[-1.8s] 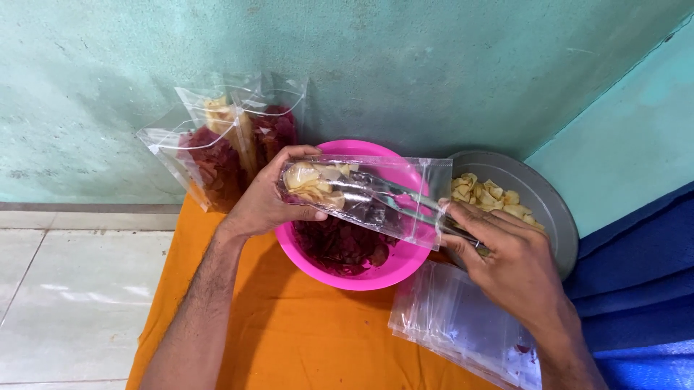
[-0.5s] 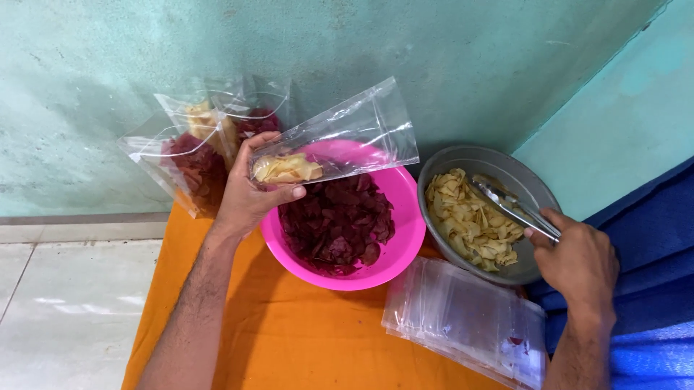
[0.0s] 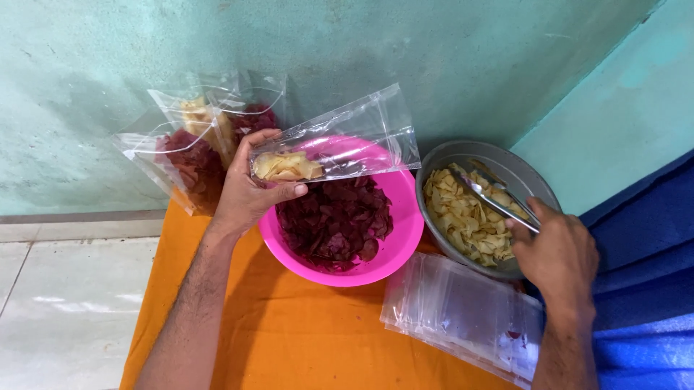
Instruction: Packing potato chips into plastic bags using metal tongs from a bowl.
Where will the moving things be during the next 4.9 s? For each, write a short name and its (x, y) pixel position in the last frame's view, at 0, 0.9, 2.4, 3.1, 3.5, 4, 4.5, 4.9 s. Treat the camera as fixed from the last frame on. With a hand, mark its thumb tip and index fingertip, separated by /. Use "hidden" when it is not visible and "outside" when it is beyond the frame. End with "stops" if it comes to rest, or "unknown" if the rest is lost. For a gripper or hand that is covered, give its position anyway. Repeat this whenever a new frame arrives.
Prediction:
clear plastic bag with yellow chips: (336, 146) (339, 156) (341, 178) (345, 135) (348, 114) (327, 150) stops
metal tongs: (497, 202) (495, 186) (434, 189) (503, 232) stops
left hand: (304, 189)/(280, 136) (301, 194)/(285, 142) (298, 208)/(290, 148) (297, 180)/(285, 142) (326, 171)/(342, 144) (362, 219)/(349, 149) (360, 227)/(350, 160) (333, 179)/(339, 161)
right hand: (513, 224)/(529, 201) (528, 206)/(544, 188) (475, 214)/(487, 178) (480, 242)/(511, 208) (330, 239)/(364, 164) (314, 246)/(335, 167) (331, 237)/(347, 189) (331, 227)/(371, 167)

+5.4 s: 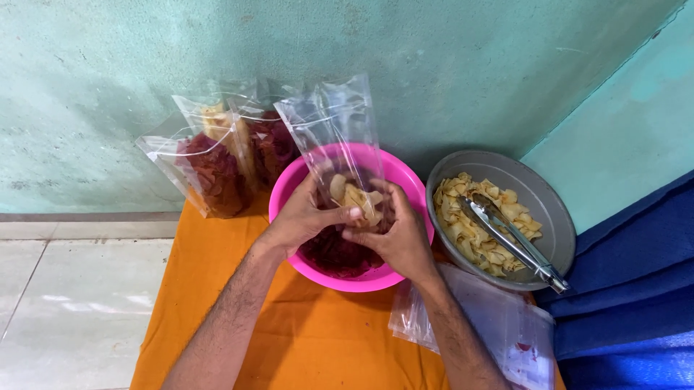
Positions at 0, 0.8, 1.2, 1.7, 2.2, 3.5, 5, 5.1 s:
clear plastic bag with yellow chips: (339, 152) (350, 157) (348, 151) (365, 159) (353, 157) (349, 142) (324, 184) (319, 190)
left hand: (368, 213)/(355, 163) (369, 233)/(365, 185) (355, 204)/(345, 163) (349, 189)/(354, 151) (368, 238)/(358, 160) (367, 219)/(356, 162) (338, 200)/(333, 157) (307, 186)/(322, 150)
right hand: (343, 237)/(372, 178) (342, 237)/(360, 192) (348, 229)/(363, 199) (350, 226)/(363, 192) (353, 237)/(361, 194) (350, 229)/(366, 185) (337, 259)/(348, 222) (336, 260)/(346, 221)

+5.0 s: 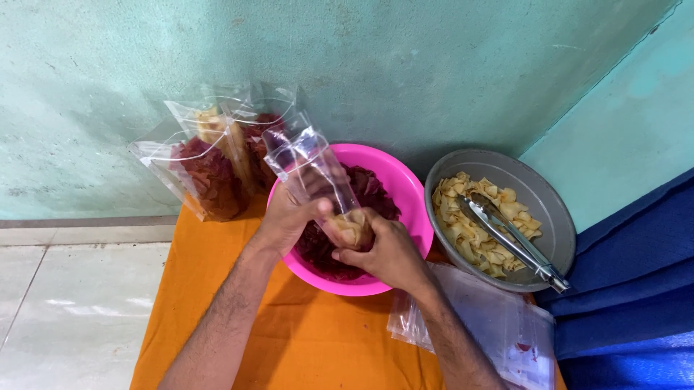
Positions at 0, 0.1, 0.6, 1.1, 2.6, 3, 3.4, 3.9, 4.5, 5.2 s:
clear plastic bag with yellow chips: (320, 186) (315, 192) (307, 186) (311, 191) (322, 175) (312, 183) (308, 190) (312, 184) (311, 179) (340, 173)
left hand: (334, 202)/(329, 158) (302, 189)/(318, 152) (244, 168)/(292, 145) (282, 155)/(287, 155) (340, 192)/(328, 158) (301, 170)/(307, 161) (276, 156)/(288, 160) (304, 162)/(297, 138) (322, 176)/(306, 142) (297, 158)/(284, 148)
right hand: (335, 262)/(345, 224) (333, 262)/(344, 223) (333, 257)/(345, 219) (335, 265)/(340, 229) (335, 246)/(351, 223) (333, 253)/(346, 222) (329, 261)/(344, 237) (336, 256)/(350, 223) (344, 246)/(366, 188) (383, 229)/(399, 177)

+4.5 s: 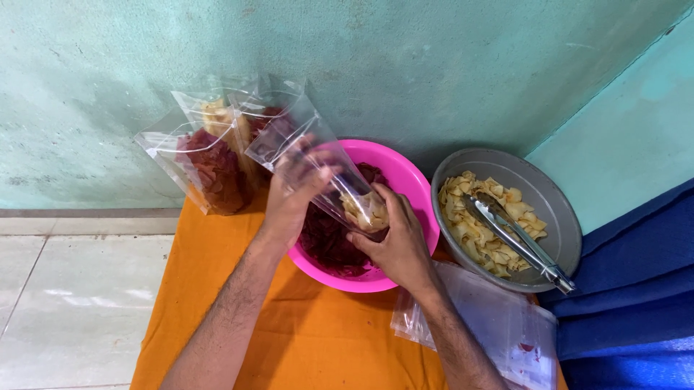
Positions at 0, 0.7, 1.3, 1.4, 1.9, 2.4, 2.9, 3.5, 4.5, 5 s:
clear plastic bag with yellow chips: (320, 173) (349, 168) (349, 174) (350, 174) (349, 173) (348, 173) (347, 173) (336, 151) (400, 202) (411, 208)
left hand: (332, 171)/(315, 136) (306, 153)/(293, 141) (307, 160)/(306, 163) (303, 158)/(304, 165) (305, 157)/(306, 160) (304, 158)/(304, 163) (297, 154)/(304, 162) (343, 185)/(308, 128) (367, 226)/(369, 171) (368, 230)/(371, 183)
right hand: (351, 242)/(374, 185) (390, 226)/(408, 174) (389, 226)/(404, 175) (389, 224)/(404, 174) (387, 226)/(404, 174) (388, 227)/(403, 175) (384, 225)/(402, 174) (369, 207)/(399, 171) (359, 237)/(366, 202) (376, 225)/(405, 174)

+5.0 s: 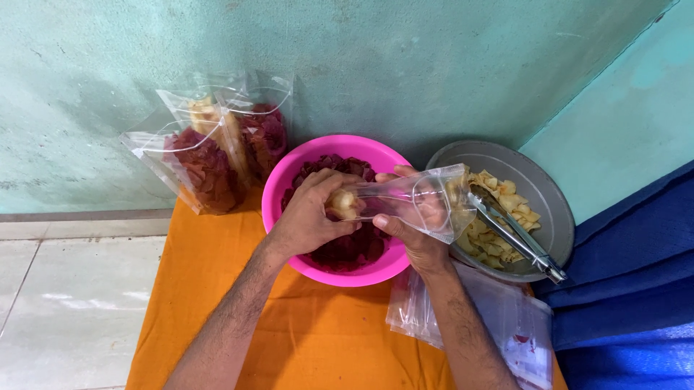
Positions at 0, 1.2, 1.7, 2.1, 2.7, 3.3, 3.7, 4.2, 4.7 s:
clear plastic bag with yellow chips: (401, 203) (397, 188) (398, 177) (394, 178) (389, 180) (381, 188) (373, 181) (367, 161) (369, 164)
metal tongs: (515, 232) (515, 232) (515, 232) (515, 232) (515, 232) (515, 232) (515, 232) (499, 216) (543, 220)
left hand: (360, 226)/(361, 179) (354, 221)/(349, 167) (357, 206)/(345, 160) (341, 182)/(329, 154) (337, 176)/(325, 152) (318, 157)/(324, 150) (310, 153)/(317, 159) (295, 145)/(303, 158) (299, 147)/(307, 159)
right hand: (367, 221)/(394, 169) (441, 197)/(446, 169) (476, 189)/(454, 157) (470, 180)/(450, 164) (476, 176)/(450, 165) (470, 180)/(441, 165) (467, 174)/(438, 161) (492, 225)/(518, 201) (541, 229)/(569, 233)

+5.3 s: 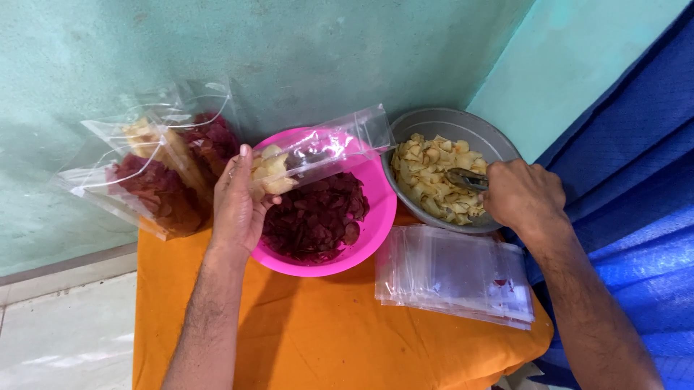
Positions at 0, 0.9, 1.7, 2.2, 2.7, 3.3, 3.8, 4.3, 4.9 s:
clear plastic bag with yellow chips: (323, 149) (326, 156) (342, 182) (324, 163) (311, 151) (313, 154) (315, 156) (335, 181) (320, 161)
metal tongs: (477, 181) (477, 175) (397, 188) (431, 167) (505, 169) (499, 166) (470, 170) (408, 181) (434, 165)
large pale potato chip: hidden (405, 122) (329, 180) (311, 173) (296, 167) (297, 168) (299, 169) (318, 181) hidden
pale yellow potato chip: hidden hidden hidden hidden hidden hidden (416, 143) (351, 176) hidden
left hand: (246, 148)/(262, 157) (251, 148)/(265, 152) (257, 154)/(284, 151) (239, 148)/(265, 151) (224, 147)/(257, 151) (224, 146)/(259, 151) (229, 147)/(256, 153) (249, 147)/(276, 151) (232, 147)/(264, 154)
right hand: (484, 196)/(498, 185) (485, 177)/(467, 173) (407, 204)/(403, 185) (444, 193)/(439, 158) (510, 181)/(523, 177) (506, 181)/(514, 174) (480, 184)/(473, 165) (424, 198)/(418, 177) (441, 188)/(437, 162)

